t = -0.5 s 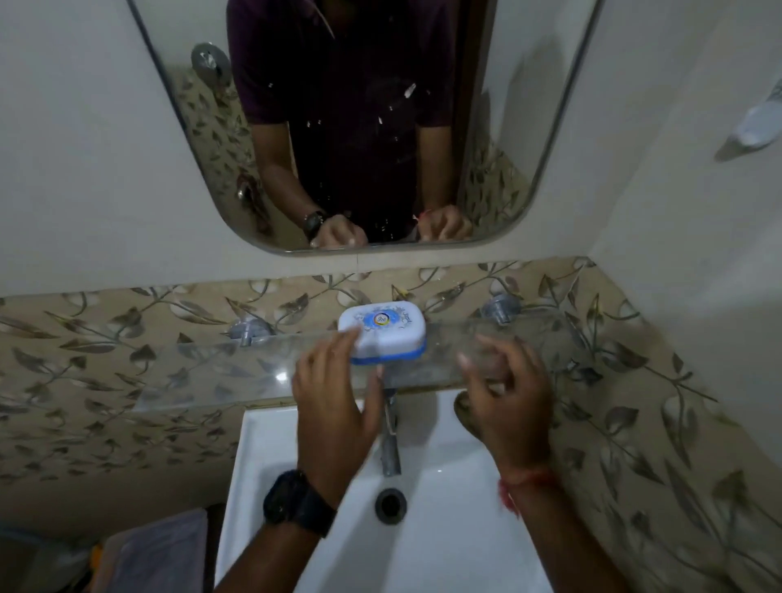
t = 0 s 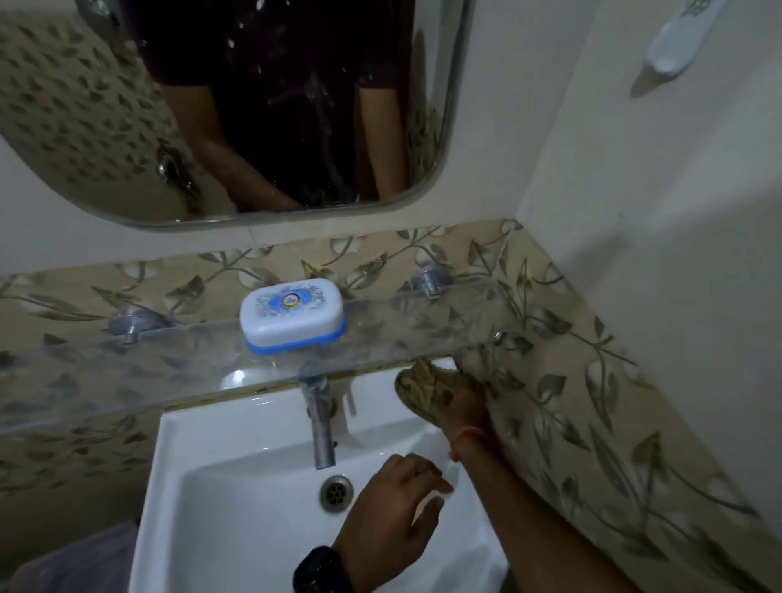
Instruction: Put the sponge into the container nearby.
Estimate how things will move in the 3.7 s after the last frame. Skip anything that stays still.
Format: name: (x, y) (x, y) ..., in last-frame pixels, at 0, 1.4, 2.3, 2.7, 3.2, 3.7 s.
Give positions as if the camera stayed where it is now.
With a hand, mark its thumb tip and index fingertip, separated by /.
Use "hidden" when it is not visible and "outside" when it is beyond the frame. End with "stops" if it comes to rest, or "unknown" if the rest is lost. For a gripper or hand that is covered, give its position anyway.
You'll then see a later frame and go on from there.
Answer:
olive-green sponge cloth: (424, 389) (430, 454) outside outside outside outside
left hand: (440, 496)/(453, 486) (344, 528)/(354, 519) outside outside outside outside/(23, 584)
right hand: (444, 394)/(457, 381) (442, 459)/(442, 432) outside outside outside outside/(69, 574)

